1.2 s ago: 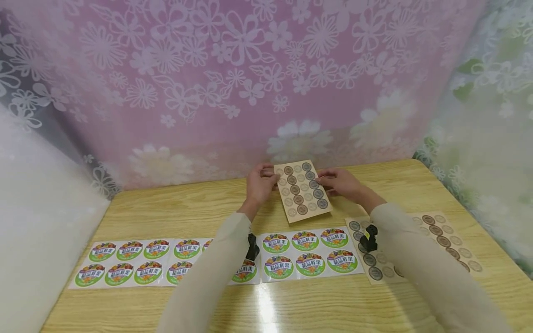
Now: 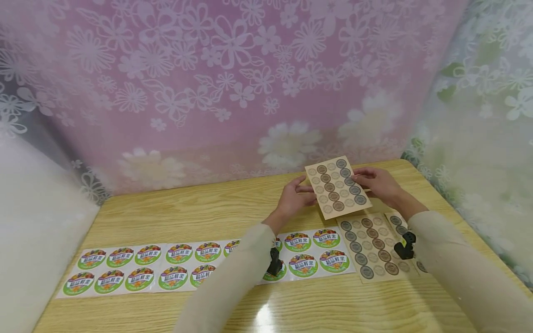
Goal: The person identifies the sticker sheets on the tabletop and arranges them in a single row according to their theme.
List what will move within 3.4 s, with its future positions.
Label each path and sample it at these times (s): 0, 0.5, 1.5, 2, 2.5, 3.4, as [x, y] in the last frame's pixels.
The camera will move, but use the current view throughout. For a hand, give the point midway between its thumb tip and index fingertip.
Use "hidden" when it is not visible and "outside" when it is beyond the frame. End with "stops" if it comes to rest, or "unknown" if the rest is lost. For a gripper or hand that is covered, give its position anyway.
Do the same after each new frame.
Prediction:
brown kraft sticker sheet with round seals: [337, 187] [356, 189] [421, 213] [455, 226] [422, 223] [347, 186]
left hand: [316, 185] [342, 197] [394, 226] [411, 247] [390, 228] [333, 191]
right hand: [356, 176] [375, 176] unknown

